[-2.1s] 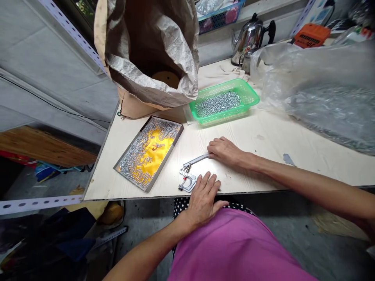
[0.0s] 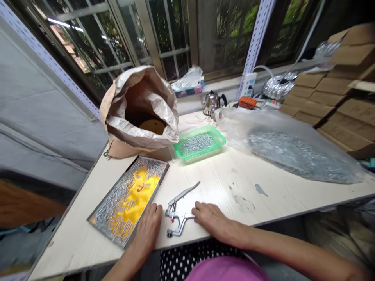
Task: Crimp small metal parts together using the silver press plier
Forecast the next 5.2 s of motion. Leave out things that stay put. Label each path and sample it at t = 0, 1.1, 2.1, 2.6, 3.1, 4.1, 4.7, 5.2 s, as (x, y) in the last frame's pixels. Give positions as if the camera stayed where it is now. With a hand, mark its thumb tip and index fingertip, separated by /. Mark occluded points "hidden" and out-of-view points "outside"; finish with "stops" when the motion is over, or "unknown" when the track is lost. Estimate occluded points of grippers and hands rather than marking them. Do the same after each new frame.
silver press plier: (180, 213) (181, 211) (181, 212) (180, 214) (181, 216) (191, 210) (180, 215) (179, 211)
left hand: (154, 215)/(160, 218) (175, 220)/(171, 228) (177, 224)/(172, 231) (177, 229)/(173, 234) (175, 224)/(173, 224) (197, 212)/(192, 212) (220, 243)/(212, 217) (221, 245)/(207, 212)
right hand: (200, 219)/(196, 220) (200, 218)/(197, 221) (200, 220)/(197, 220) (196, 224)/(186, 193) (196, 218)/(185, 199) (198, 209)/(201, 210) (195, 191)/(197, 192) (164, 239)/(156, 227)

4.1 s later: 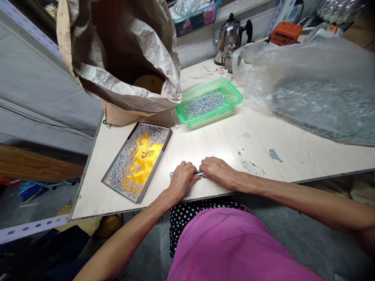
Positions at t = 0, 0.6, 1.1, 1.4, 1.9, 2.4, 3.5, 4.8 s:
silver press plier: (195, 173) (183, 178) (182, 176) (180, 177) (183, 178) (182, 179) (181, 174) (183, 172)
left hand: (200, 176)/(196, 176) (223, 202)/(216, 181) (223, 203)/(210, 176) (215, 196)/(208, 175) (224, 202)/(215, 176) (229, 203)/(213, 172) (200, 221)/(204, 216) (173, 192)/(177, 187)
right hand: (201, 173)/(204, 174) (199, 157)/(201, 158) (167, 201)/(159, 191) (163, 198)/(162, 171) (176, 126)/(174, 128) (150, 150)/(152, 153) (183, 183)/(181, 183) (182, 183)/(181, 184)

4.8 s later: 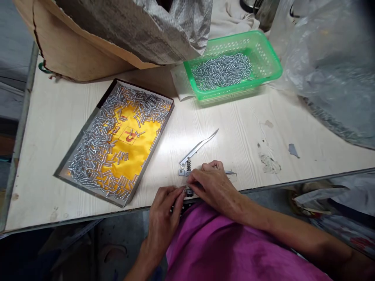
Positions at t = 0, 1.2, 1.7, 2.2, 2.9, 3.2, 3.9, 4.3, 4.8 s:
silver press plier: (193, 168) (197, 175) (198, 174) (206, 177) (202, 174) (206, 177) (213, 173) (213, 174) (201, 180)
small metal pin: (187, 187) (191, 190) (196, 192) (199, 195) (198, 195) hidden hidden hidden hidden
left hand: (181, 196)/(186, 188) (188, 192)/(189, 191) (210, 199)/(197, 201) (209, 197)/(193, 198) (207, 195)/(194, 199) (204, 192)/(195, 181) (222, 178)/(223, 166) (226, 175)/(219, 175) (254, 212)/(246, 184)
right hand: (191, 182)/(189, 184) (205, 192)/(193, 190) (205, 192)/(194, 191) (222, 184)/(214, 146) (225, 178)/(216, 153) (226, 177)/(221, 158) (235, 179)/(230, 172) (228, 172)/(229, 177) (226, 158)/(223, 153)

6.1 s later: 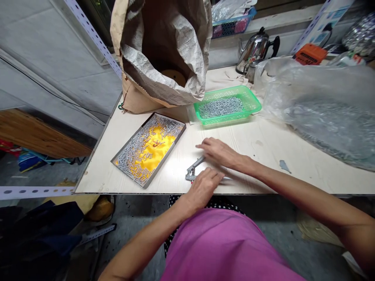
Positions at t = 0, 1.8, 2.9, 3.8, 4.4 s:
silver press plier: (197, 173) (192, 167) (192, 167) (195, 166) (196, 167)
left hand: (218, 179)/(225, 177) (209, 204)/(211, 198) (180, 183)/(181, 177) (191, 185)/(188, 180) (187, 183)/(189, 181)

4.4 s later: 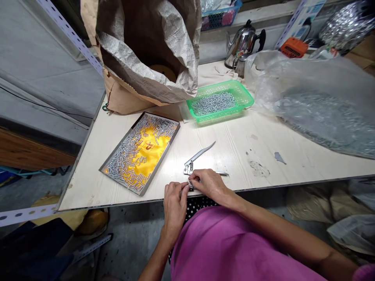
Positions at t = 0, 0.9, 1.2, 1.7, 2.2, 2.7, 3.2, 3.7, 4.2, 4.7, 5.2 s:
silver press plier: (195, 168) (199, 170) (201, 170) (206, 170) (201, 170) (200, 170) (207, 167) (205, 169) (200, 170) (199, 169) (195, 172)
small metal pin: (189, 182) (194, 181) (196, 182) (197, 183) (197, 184) (196, 184) hidden hidden hidden hidden hidden
left hand: (186, 187)/(188, 183) (192, 182)/(193, 186) (200, 186)/(197, 190) (201, 184)/(195, 189) (202, 184)/(195, 190) (201, 184)/(195, 190) (211, 178)/(207, 157) (210, 170)/(217, 151) (220, 187)/(221, 167) (228, 209)/(223, 188) (233, 215)/(222, 188)
right hand: (194, 180)/(190, 182) (205, 186)/(193, 184) (206, 188)/(193, 183) (217, 184)/(212, 163) (220, 177)/(206, 147) (219, 172)/(211, 153) (219, 171)/(214, 159) (216, 168)/(216, 167) (218, 170)/(213, 156) (194, 191)/(197, 188) (190, 190)/(194, 189)

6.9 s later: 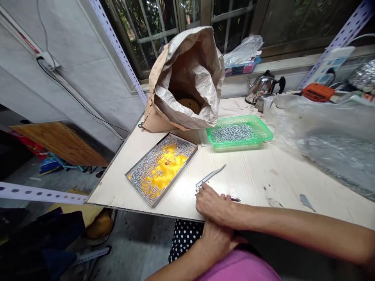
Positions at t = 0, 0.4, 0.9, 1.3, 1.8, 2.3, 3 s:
silver press plier: (207, 190) (203, 181) (207, 191) stops
left hand: (247, 241)/(236, 205) (244, 238)/(236, 210) (250, 242)/(241, 206) (251, 244)/(240, 215) (185, 177)/(188, 175) (201, 212)/(205, 210) (195, 199)/(198, 196)

